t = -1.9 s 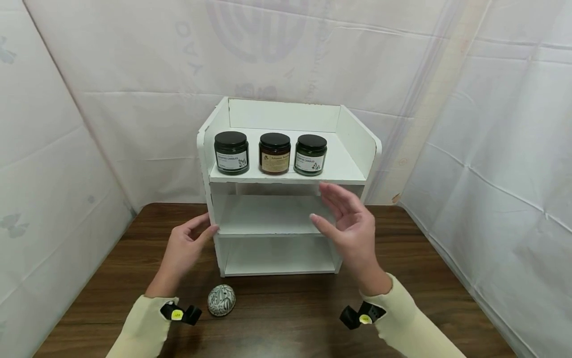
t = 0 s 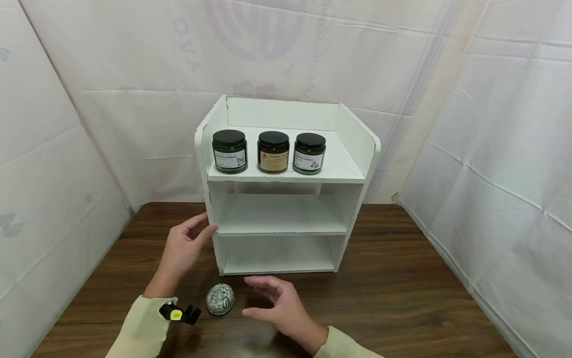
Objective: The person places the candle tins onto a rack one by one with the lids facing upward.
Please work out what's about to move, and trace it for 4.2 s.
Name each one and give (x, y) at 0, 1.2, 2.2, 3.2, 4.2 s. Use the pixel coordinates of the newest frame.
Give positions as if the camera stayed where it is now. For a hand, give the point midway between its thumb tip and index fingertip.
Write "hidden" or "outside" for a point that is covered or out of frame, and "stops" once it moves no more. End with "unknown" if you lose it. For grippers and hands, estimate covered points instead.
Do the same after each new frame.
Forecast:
right hand: (238, 296) (207, 302) stops

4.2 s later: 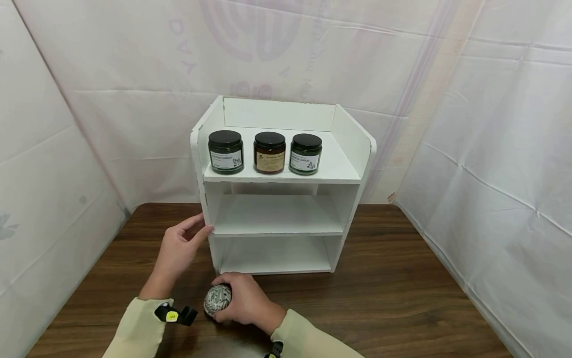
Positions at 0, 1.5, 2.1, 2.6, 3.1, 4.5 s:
green and white patterned candle tin: (218, 300) (223, 298) (225, 297) (227, 295) (228, 293) (230, 286)
right hand: (205, 302) (209, 301) (212, 301) (214, 299) (215, 296) (220, 288)

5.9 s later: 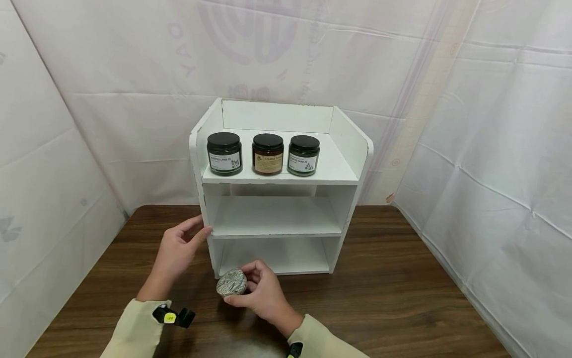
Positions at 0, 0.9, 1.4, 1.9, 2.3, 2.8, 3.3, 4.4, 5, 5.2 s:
green and white patterned candle tin: (231, 283) (234, 279) (235, 279) (240, 278) (250, 270) (252, 269) (256, 268) (275, 261) (285, 250) (289, 247)
right hand: (225, 286) (227, 282) (229, 282) (234, 280) (242, 274) (246, 272) (250, 272) (269, 264) (279, 253) (282, 250)

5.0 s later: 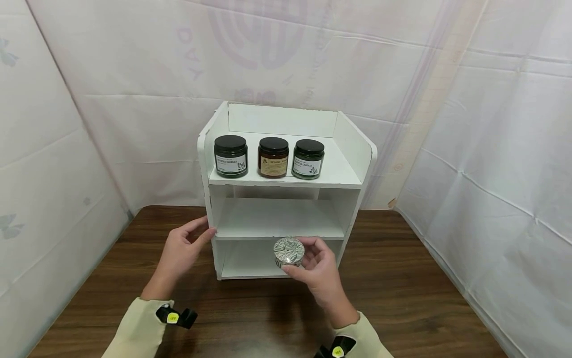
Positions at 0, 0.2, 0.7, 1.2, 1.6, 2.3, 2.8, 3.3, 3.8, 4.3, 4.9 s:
green and white patterned candle tin: (289, 252) (292, 249) (297, 243) (304, 236) (311, 228) (325, 212) (335, 194) (339, 181) (341, 176) (338, 172) (338, 170)
right hand: (282, 255) (286, 252) (291, 245) (297, 240) (305, 233) (320, 214) (330, 197) (335, 183) (337, 176) (337, 173) (332, 168)

